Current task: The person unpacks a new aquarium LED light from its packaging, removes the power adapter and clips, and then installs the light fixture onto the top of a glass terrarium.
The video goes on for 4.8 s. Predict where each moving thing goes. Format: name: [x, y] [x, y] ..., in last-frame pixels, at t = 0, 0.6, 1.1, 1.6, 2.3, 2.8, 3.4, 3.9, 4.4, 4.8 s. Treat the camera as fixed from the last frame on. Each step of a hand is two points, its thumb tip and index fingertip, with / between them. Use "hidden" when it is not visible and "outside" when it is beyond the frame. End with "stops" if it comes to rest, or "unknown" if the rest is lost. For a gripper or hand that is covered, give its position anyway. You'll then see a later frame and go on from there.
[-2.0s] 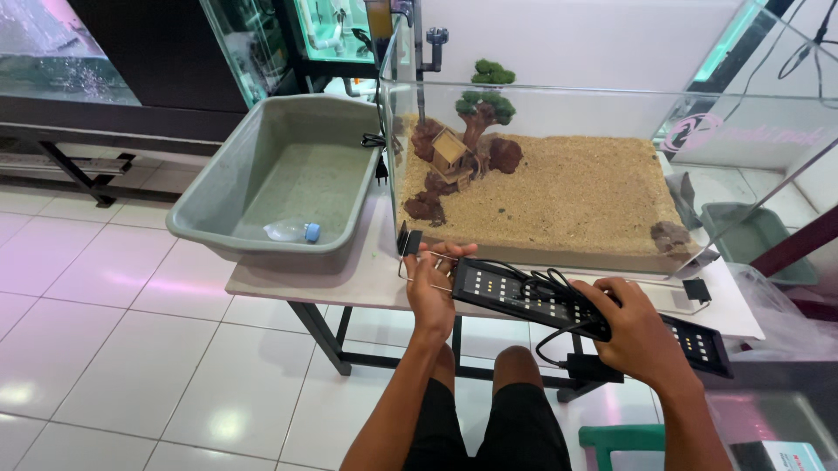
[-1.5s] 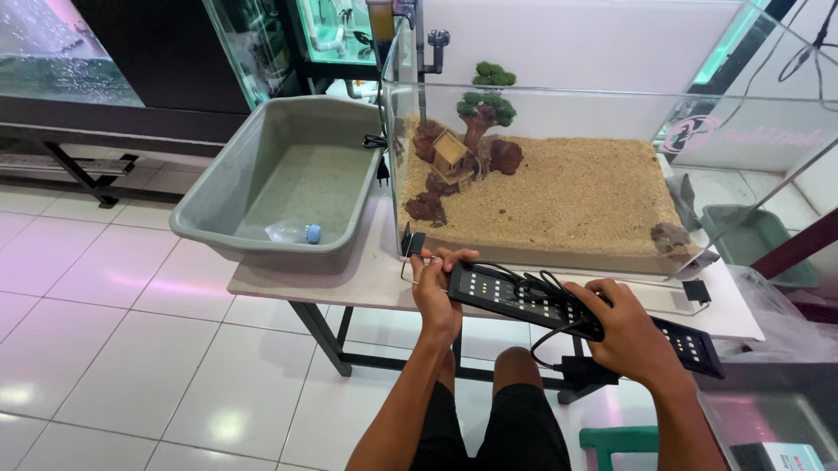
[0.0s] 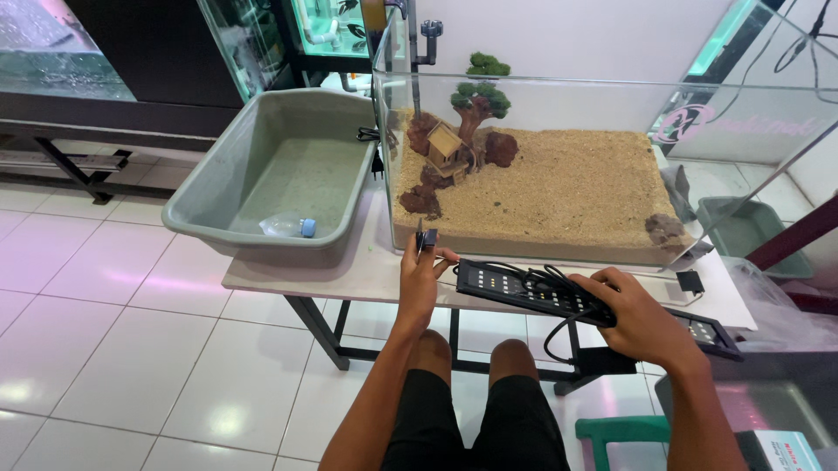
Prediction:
black LED light bar with power cord: [589, 306] [588, 305] [589, 302] [591, 299] [592, 299] [587, 292] [555, 287] [521, 294] [518, 292] [529, 283]
wire bracket with black clip: [427, 247] [430, 242] [424, 240] [423, 243] [424, 244] [421, 245] [396, 238] [360, 240] [362, 235] [403, 225]
left hand: [430, 238]/[439, 238] [449, 236]/[424, 198] [439, 233]/[436, 218] [435, 240]/[434, 225] [433, 241]/[432, 227] [438, 238]/[433, 215] [534, 317]/[506, 267] [522, 288]/[499, 257] [514, 279]/[494, 252] [555, 281]/[528, 246]
right hand: [602, 320]/[570, 277] [607, 322]/[566, 278] [603, 319]/[562, 272] [606, 314]/[561, 269] [615, 313]/[561, 270] [608, 311]/[558, 264] [568, 309]/[539, 261] [527, 321]/[510, 264] [554, 325]/[550, 283] [620, 326]/[623, 303]

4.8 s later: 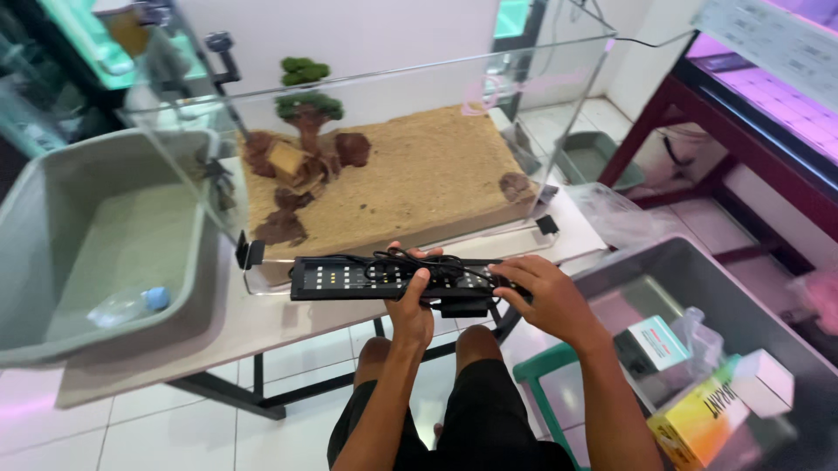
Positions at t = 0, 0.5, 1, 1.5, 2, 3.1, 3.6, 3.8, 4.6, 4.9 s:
black LED light bar with power cord: [406, 279] [436, 272] [409, 276] [347, 288] [276, 306] [232, 341] [225, 347] stops
wire bracket with black clip: [254, 264] [276, 255] [240, 270] [116, 285] outside outside outside outside outside outside
wire bracket with black clip: [540, 232] [540, 232] [559, 236] [594, 241] [531, 263] [484, 272] stops
left hand: [428, 269]/[395, 242] [438, 263]/[408, 239] [408, 268]/[380, 244] [329, 283]/[311, 248] [219, 309]/[213, 269] [148, 355]/[148, 311] [142, 361]/[142, 318] [140, 362]/[140, 318] [146, 361]/[143, 317] [147, 360]/[144, 316]
right hand: [494, 290]/[491, 269] [547, 237]/[559, 210] [560, 232]/[564, 215] [593, 228]/[597, 214] [518, 262]/[536, 232] [475, 262]/[489, 240] [474, 267]/[486, 242] stops

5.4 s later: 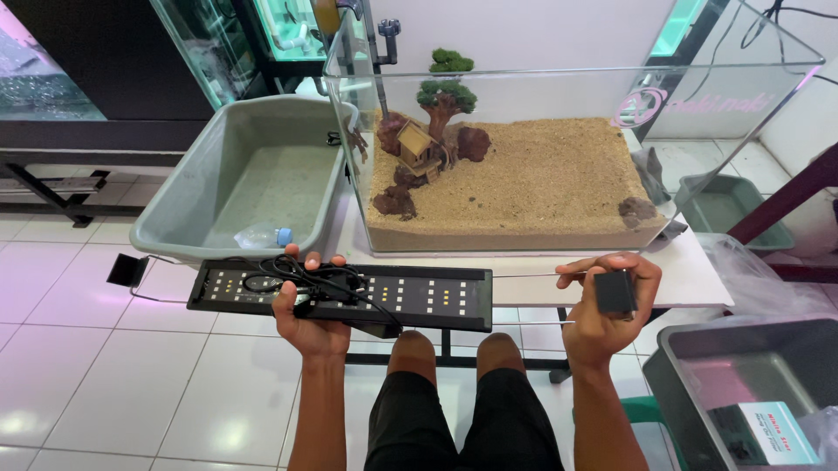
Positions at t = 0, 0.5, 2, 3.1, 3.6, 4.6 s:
black LED light bar with power cord: [343, 293] [346, 291] [354, 293] [365, 289] [366, 289] [378, 285]
wire bracket with black clip: [136, 276] [136, 275] [141, 301] [162, 286] [160, 287] [178, 275]
wire bracket with black clip: [601, 293] [603, 295] [574, 270] [593, 280] [576, 279] [567, 272]
left hand: [287, 286]/[289, 248] [294, 284]/[294, 246] [326, 289]/[313, 258] [329, 282]/[321, 253] [337, 282]/[327, 253] [353, 273]/[341, 249]
right hand: [598, 270]/[612, 265] [600, 271]/[612, 264] [586, 256]/[576, 240] [585, 302]/[565, 243] [565, 281]/[548, 267] [539, 292]/[547, 253]

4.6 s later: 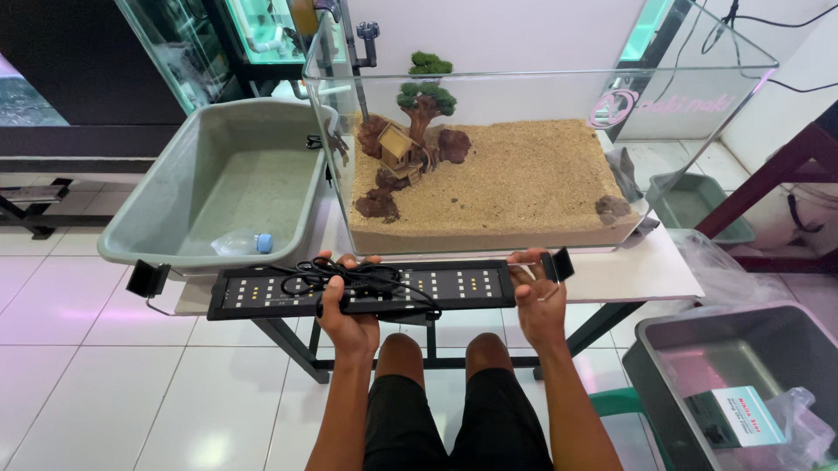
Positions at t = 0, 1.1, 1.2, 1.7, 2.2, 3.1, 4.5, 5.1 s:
black LED light bar with power cord: [364, 289] [365, 282] [364, 282] [359, 281] [368, 282] [399, 285] [434, 265] [425, 209]
wire bracket with black clip: [153, 287] [173, 266] [172, 267] [161, 273] [174, 271] [197, 280] [253, 223] [267, 162]
wire bracket with black clip: [551, 271] [550, 253] [550, 252] [540, 250] [548, 251] [572, 255] [607, 290] [638, 258]
left hand: [338, 278]/[326, 254] [339, 264]/[333, 255] [339, 265]/[332, 255] [335, 264]/[326, 255] [340, 264]/[333, 255] [384, 269]/[363, 258] [403, 248]/[393, 231] [383, 238]/[389, 205]
right hand: [525, 291]/[531, 253] [541, 248]/[547, 224] [540, 248]/[546, 224] [532, 277]/[556, 227] [525, 283]/[527, 247] [445, 320]/[421, 297] [478, 259]/[499, 195] [527, 271]/[503, 203]

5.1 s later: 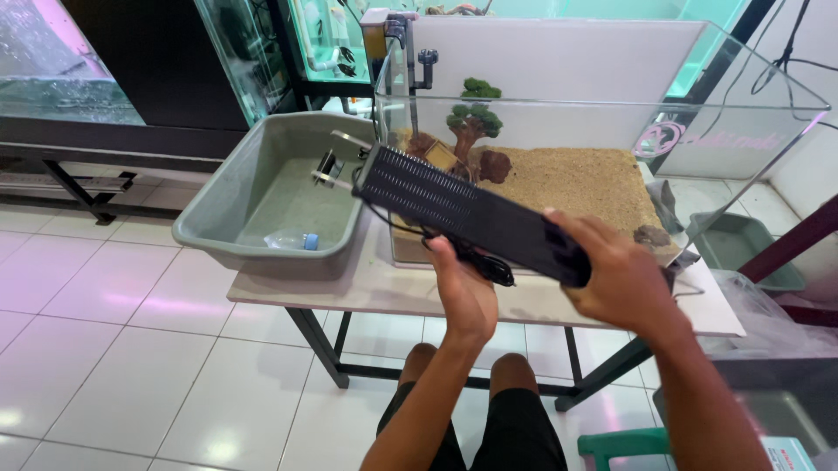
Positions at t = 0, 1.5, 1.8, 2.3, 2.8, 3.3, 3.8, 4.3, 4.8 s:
black LED light bar with power cord: [471, 216] [532, 209] [536, 215] [536, 239] [536, 245] [518, 233] [523, 248] [539, 262] [556, 210]
wire bracket with black clip: [335, 162] [388, 178] [394, 185] [396, 223] [394, 238] [350, 230] [338, 237] [351, 240] [354, 192]
wire bracket with black clip: [677, 276] [770, 276] [773, 273] [766, 255] [786, 265] [756, 274] [729, 282] [739, 297] [775, 236]
left hand: [431, 238]/[438, 210] [438, 266]/[373, 217] [404, 240]/[354, 194] [439, 241]/[419, 177] [438, 265]/[435, 210] [398, 255]/[389, 196] [379, 256]/[378, 209] [385, 264]/[378, 212] [375, 201]/[379, 177]
right hand: [564, 283]/[546, 216] [632, 268]/[591, 195] [633, 269]/[596, 198] [640, 273]/[586, 214] [654, 276]/[591, 217] [666, 256]/[645, 208] [684, 283]/[723, 216] [679, 307]/[708, 243] [760, 260]/[743, 205]

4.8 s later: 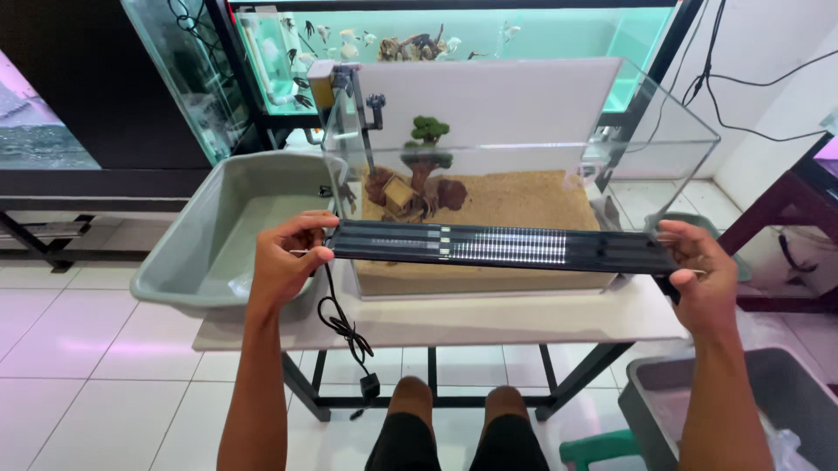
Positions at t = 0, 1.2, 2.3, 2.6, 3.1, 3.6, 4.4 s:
black LED light bar with power cord: [500, 246] [535, 6] [513, 73] [513, 83] [516, 83] [516, 83] [518, 89]
wire bracket with black clip: [310, 243] [334, 12] [344, 78] [348, 88] [354, 84] [354, 70] [359, 83]
wire bracket with black clip: [683, 262] outside [677, 38] [674, 47] [691, 50] [705, 52] [690, 66]
left hand: [330, 252]/[334, 226] [349, 11]/[356, 11] [353, 74]/[364, 52] [359, 84]/[367, 66] [371, 109]/[373, 74] [367, 101]/[372, 73] [374, 110]/[376, 79]
right hand: [681, 279]/[666, 227] outside/[701, 0] [657, 98]/[642, 70] [651, 110]/[638, 70] [664, 97]/[651, 62] [674, 96]/[656, 53] [656, 99]/[647, 69]

